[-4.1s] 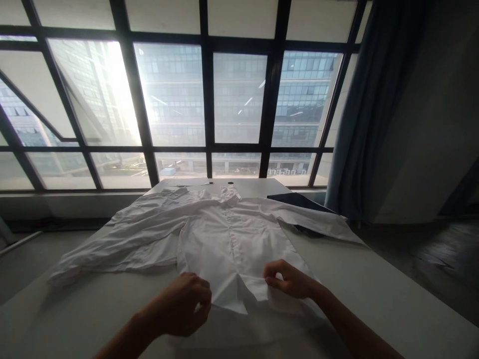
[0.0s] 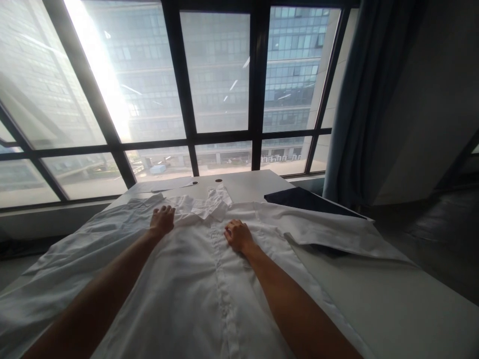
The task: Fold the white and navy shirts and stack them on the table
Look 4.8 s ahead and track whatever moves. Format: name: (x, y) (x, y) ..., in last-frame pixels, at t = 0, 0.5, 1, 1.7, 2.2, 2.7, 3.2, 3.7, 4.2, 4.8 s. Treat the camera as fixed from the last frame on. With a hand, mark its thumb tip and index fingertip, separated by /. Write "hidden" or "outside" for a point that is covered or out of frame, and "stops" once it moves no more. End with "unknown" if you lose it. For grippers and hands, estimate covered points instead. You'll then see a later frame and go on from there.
left hand: (174, 219)/(178, 210) (188, 219)/(187, 215) (205, 215)/(205, 217) (196, 210)/(194, 211) (202, 213)/(200, 205) (201, 217)/(203, 213) (197, 217)/(201, 217) (198, 215)/(199, 217) (199, 222)/(194, 220) (206, 222)/(206, 213)
right hand: (225, 231)/(226, 230) (225, 231)/(226, 230) (217, 212)/(218, 213) (215, 219)/(216, 220) (204, 215)/(205, 211) (207, 217)/(206, 218) (224, 214)/(222, 213) (226, 209)/(230, 217) (230, 211)/(230, 209) (220, 217)/(217, 212)

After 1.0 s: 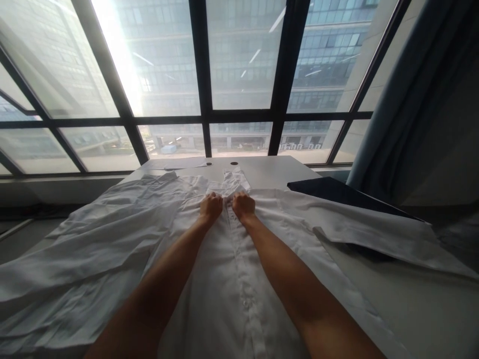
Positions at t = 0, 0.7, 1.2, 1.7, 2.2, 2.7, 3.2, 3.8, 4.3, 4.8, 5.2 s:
left hand: (221, 197)/(221, 200) (211, 192)/(208, 193) (219, 195)/(217, 187) (219, 199)/(220, 195) (212, 199)/(216, 199) (214, 197)/(215, 199) (215, 204)/(209, 202) (222, 205)/(221, 196) (225, 210)/(226, 201) (212, 207)/(207, 197) (217, 206)/(213, 194)
right hand: (234, 196)/(235, 197) (231, 203)/(232, 204) (221, 197)/(222, 194) (224, 200)/(224, 201) (242, 198)/(240, 197) (245, 193)/(248, 202) (248, 196)/(249, 194) (237, 202)/(233, 195) (230, 207)/(228, 198) unknown

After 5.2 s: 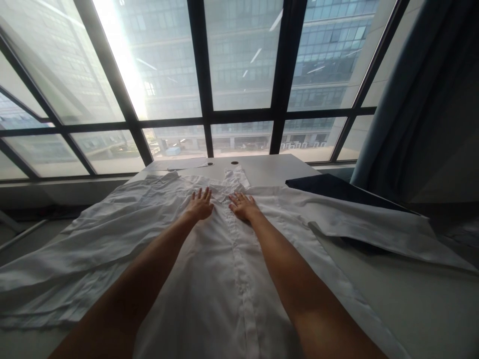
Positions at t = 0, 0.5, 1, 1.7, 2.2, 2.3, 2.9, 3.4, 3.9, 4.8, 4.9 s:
white long-sleeved shirt: (235, 253) (235, 253) (238, 263) (236, 253) stops
left hand: (217, 204)/(213, 192) (224, 210)/(222, 199) (228, 221)/(225, 214) (223, 216)/(225, 216) (229, 214)/(227, 220) (228, 213)/(226, 219) (232, 209)/(229, 218) (233, 210)/(230, 218) (231, 211)/(233, 218) (231, 217)/(233, 208) (232, 220)/(231, 211)
right hand: (230, 204)/(230, 195) (230, 203)/(232, 194) (236, 234)/(236, 221) (229, 218)/(231, 219) (234, 215)/(232, 214) (234, 215)/(232, 213) (234, 212)/(231, 211) (234, 214)/(232, 213) (233, 213)/(233, 215) (234, 213)/(233, 205) (234, 217)/(235, 207)

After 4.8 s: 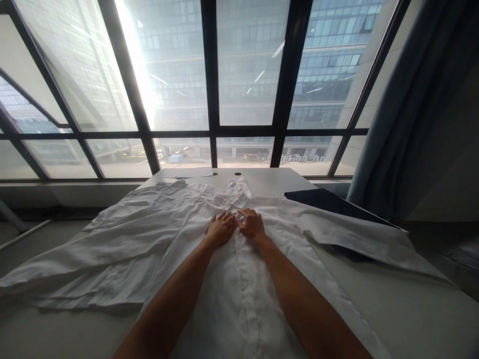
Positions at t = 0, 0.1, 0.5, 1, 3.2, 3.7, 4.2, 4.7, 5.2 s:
white long-sleeved shirt: (238, 257) (238, 257) (239, 263) (242, 279) (243, 277) stops
left hand: (235, 224)/(236, 216) (235, 227)/(235, 218) (232, 226)/(232, 215) (236, 288)/(237, 287) (249, 275)/(243, 294) (245, 276)/(239, 292) (243, 278)/(237, 293) (238, 282)/(238, 281) (249, 302)/(249, 276)
right hand: (237, 220)/(237, 213) (237, 224)/(238, 215) (239, 225)/(241, 223) (246, 286)/(247, 288) (245, 283)/(242, 284) (242, 284)/(241, 286) (245, 283)/(244, 288) (245, 279)/(248, 288) (249, 294)/(244, 278)

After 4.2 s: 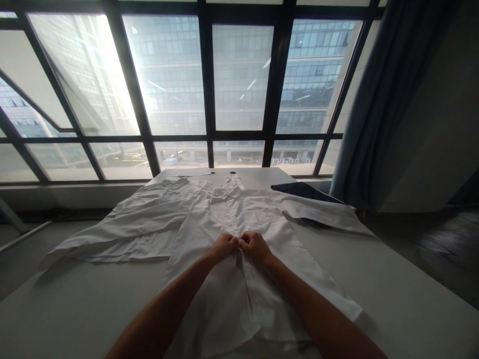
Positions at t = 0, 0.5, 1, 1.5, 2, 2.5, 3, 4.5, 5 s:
left hand: (238, 239)/(234, 248) (235, 241)/(235, 242) (242, 251)/(243, 238) (259, 330)/(258, 290) (267, 330)/(265, 331) (275, 337)/(272, 339) (257, 283)/(262, 261) (129, 216)/(127, 215) unknown
right hand: (240, 240)/(239, 244) (240, 239)/(242, 246) (242, 247)/(239, 239) (250, 267)/(248, 251) (247, 239)/(253, 250) (246, 236)/(253, 244) (245, 231)/(247, 221) (264, 221)/(269, 214) (265, 221)/(269, 214)

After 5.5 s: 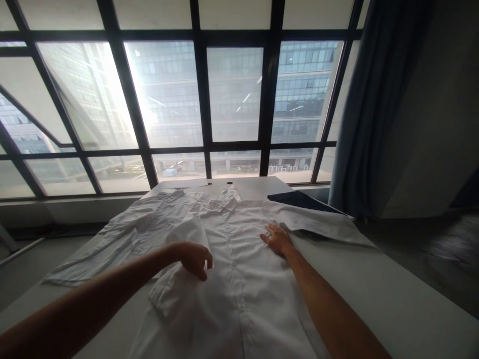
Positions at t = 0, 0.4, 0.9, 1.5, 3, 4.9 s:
left hand: (203, 279)/(211, 269) (234, 266)/(243, 250) (188, 222)/(181, 225) (184, 228)/(180, 231) (208, 248)/(206, 235) (208, 247)/(206, 235)
right hand: (262, 234)/(266, 226) (262, 235)/(265, 227) (232, 263)/(248, 266) (251, 284)/(258, 274) (218, 272)/(216, 248) (338, 211)/(334, 214)

